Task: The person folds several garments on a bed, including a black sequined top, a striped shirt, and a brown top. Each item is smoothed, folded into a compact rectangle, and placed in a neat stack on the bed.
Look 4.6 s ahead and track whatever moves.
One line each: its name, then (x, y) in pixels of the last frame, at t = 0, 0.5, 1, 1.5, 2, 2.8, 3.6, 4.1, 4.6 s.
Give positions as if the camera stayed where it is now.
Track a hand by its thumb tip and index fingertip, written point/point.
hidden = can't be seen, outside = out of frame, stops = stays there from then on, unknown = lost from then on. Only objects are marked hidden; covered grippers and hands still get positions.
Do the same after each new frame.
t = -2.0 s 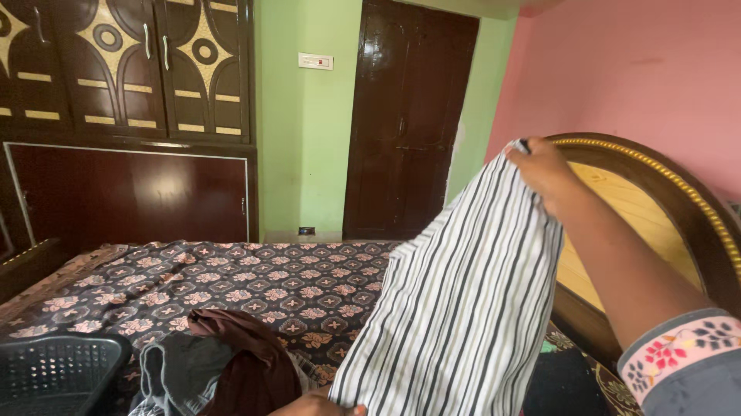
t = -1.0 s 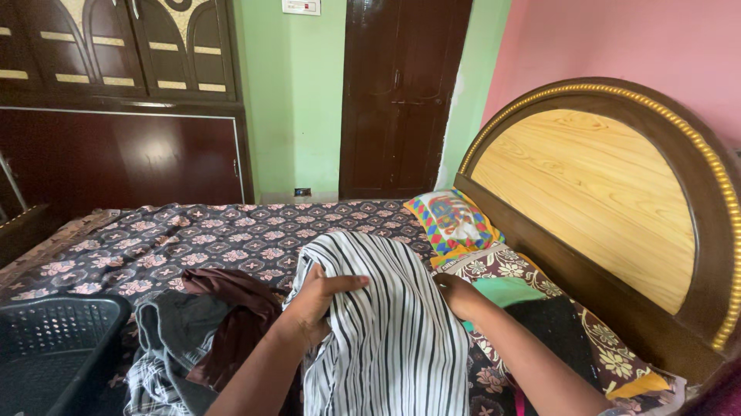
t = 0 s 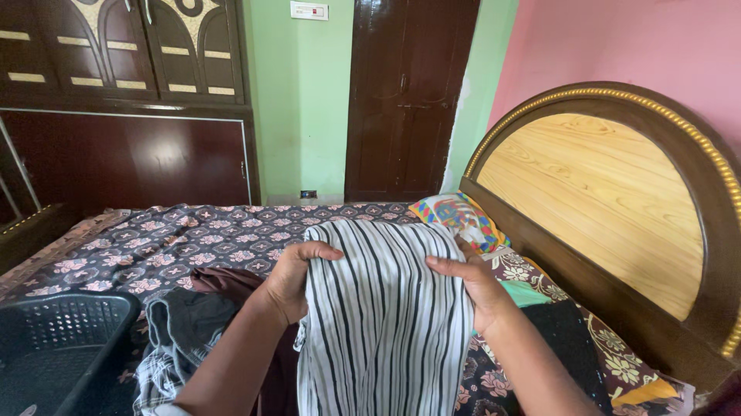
black and white striped shirt: (388, 318) (403, 321) (397, 301) (390, 307) (395, 217) (390, 366) (396, 413) (396, 404) (401, 407)
left hand: (335, 255)/(355, 262) (341, 225)/(312, 213) (360, 214)/(356, 181) (362, 229)/(366, 211) (371, 179)/(371, 156) outside/(371, 414) outside (365, 370)/(359, 356) (385, 363)/(381, 339)
right hand: (436, 264)/(439, 238) (451, 235)/(442, 220) (484, 213)/(463, 200) (439, 229)/(433, 219) (439, 165)/(441, 148) (456, 398)/(451, 388) outside (426, 372)/(441, 360) (426, 351)/(433, 348)

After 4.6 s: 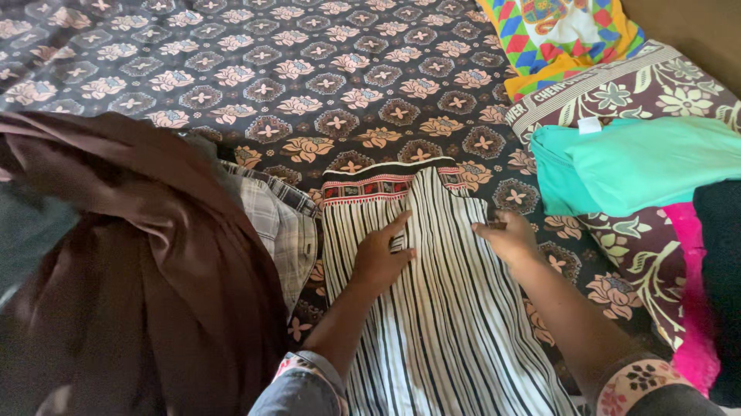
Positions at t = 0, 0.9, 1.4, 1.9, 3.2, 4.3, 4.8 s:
black and white striped shirt: (434, 306) (421, 313) (435, 312) (424, 314) (430, 328) (446, 376) (441, 334)
left hand: (413, 252)/(406, 214) (410, 261)/(405, 226) (429, 305)/(414, 268) (416, 399)/(406, 346) outside outside (354, 361)/(318, 312)
right hand: (474, 227)/(484, 221) (415, 242)/(418, 213) (444, 289)/(452, 256) (531, 345)/(530, 314) (579, 410)/(575, 409) (611, 410)/(614, 376) (568, 301)/(575, 288)

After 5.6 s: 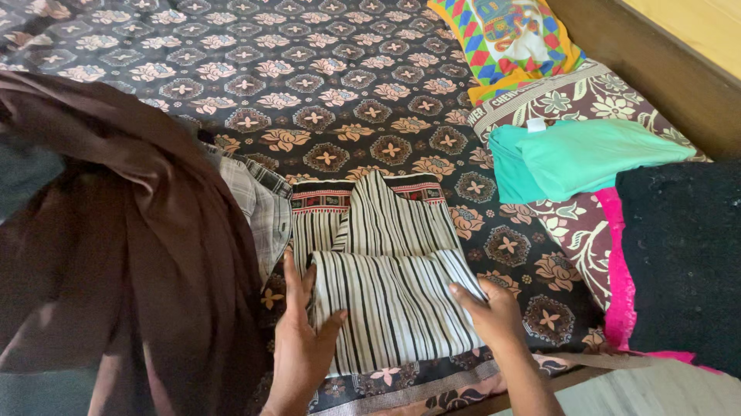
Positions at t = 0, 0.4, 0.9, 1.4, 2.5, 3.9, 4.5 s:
black and white striped shirt: (388, 283) (386, 283) (388, 281) (388, 281) (407, 340) (389, 304) (379, 304)
left hand: (339, 312)/(281, 252) (343, 316)/(285, 269) (356, 314)/(349, 272) (390, 338)/(352, 288) (372, 401)/(368, 402) (327, 302)/(272, 274) (342, 337)/(289, 272)
right hand: (453, 287)/(456, 293) (473, 277)/(479, 275) (429, 280)/(425, 263) (432, 270)/(447, 246) (480, 277)/(461, 284) (455, 287)/(468, 281) (358, 303)/(367, 263)

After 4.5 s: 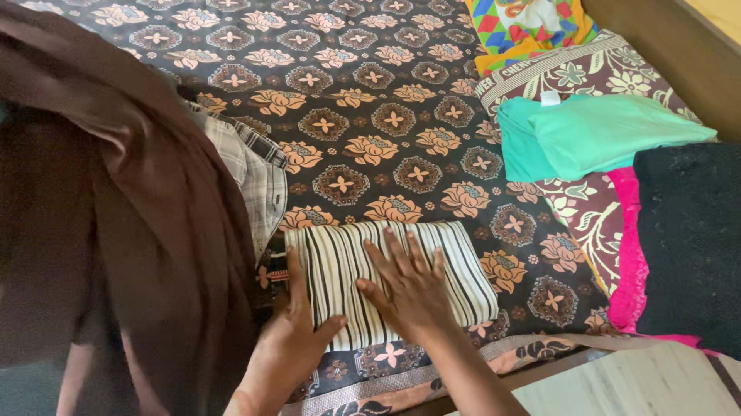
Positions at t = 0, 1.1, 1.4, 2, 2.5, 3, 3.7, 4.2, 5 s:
black and white striped shirt: (382, 284) (368, 263) (390, 278) (367, 305) (372, 307) (372, 306) (372, 306) (362, 260) (513, 303)
left hand: (343, 318)/(286, 248) (236, 258)/(273, 238) (267, 256)/(325, 263) (344, 298)/(330, 273) (302, 270)/(334, 266) (318, 284)/(334, 265) (314, 277)/(335, 254) (334, 310)/(347, 245) (473, 371)/(433, 300)
right hand: (360, 282)/(369, 240) (392, 290)/(388, 241) (424, 258)/(417, 241) (358, 274)/(379, 231) (336, 284)/(339, 254) (335, 284)/(335, 248) (321, 281)/(344, 242) (383, 269)/(383, 247) (590, 266)/(554, 242)

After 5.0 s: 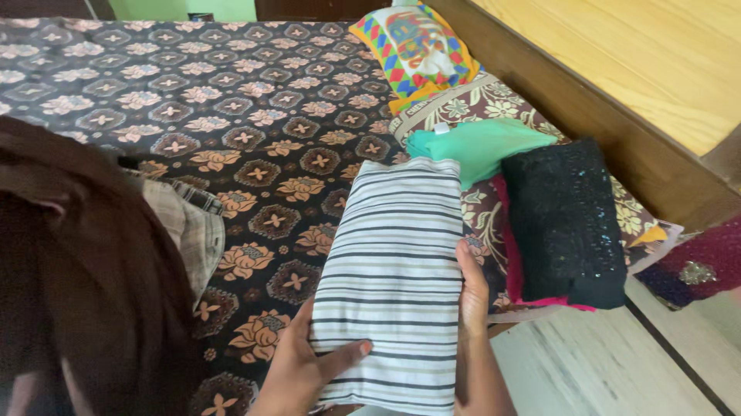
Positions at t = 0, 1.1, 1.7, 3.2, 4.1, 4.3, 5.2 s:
black and white striped shirt: (394, 283) (578, 211) (568, 221) (552, 214) stops
brown elastic-waist pants: (81, 277) (81, 277) (81, 277) (66, 265) (278, 285) (278, 281) (267, 269)
left hand: (366, 341)/(342, 295) (521, 302)/(513, 274) (445, 310)/(441, 286) (142, 388)/(67, 347) (275, 358)/(258, 310) (279, 360)/(274, 321) (197, 347)/(184, 322)
right hand: (454, 246)/(433, 233) (619, 190)/(655, 151) (548, 216)/(572, 175) (282, 363)/(282, 350) (383, 282)/(370, 280) (374, 283)/(356, 279) (304, 372)/(290, 337)

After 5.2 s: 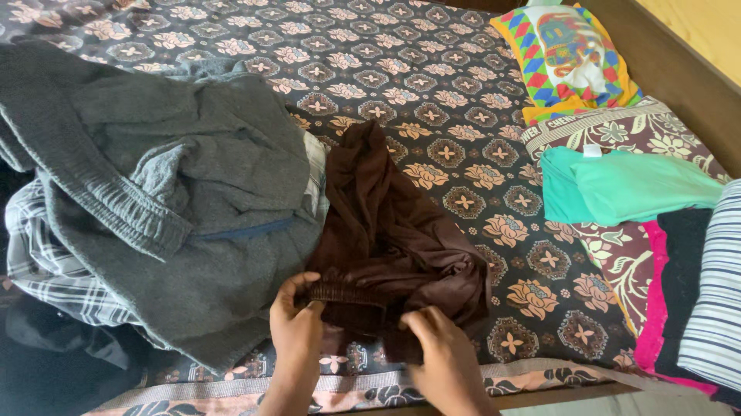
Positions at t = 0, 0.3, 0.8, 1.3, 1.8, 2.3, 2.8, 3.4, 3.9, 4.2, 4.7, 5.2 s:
brown elastic-waist pants: (388, 248) (395, 252) (389, 252) (386, 256) (401, 240) (560, 139) hidden outside (641, 68) (646, 75) (727, 147) (695, 191)
left hand: (320, 303)/(313, 276) (304, 286)/(300, 276) (334, 318)/(325, 273) (316, 318)/(317, 278) (327, 268)/(353, 248) outside unknown
right hand: (414, 360)/(409, 322) (527, 312)/(539, 301) (505, 323)/(518, 300) (508, 329)/(515, 305) (602, 297)/(609, 266) outside unknown

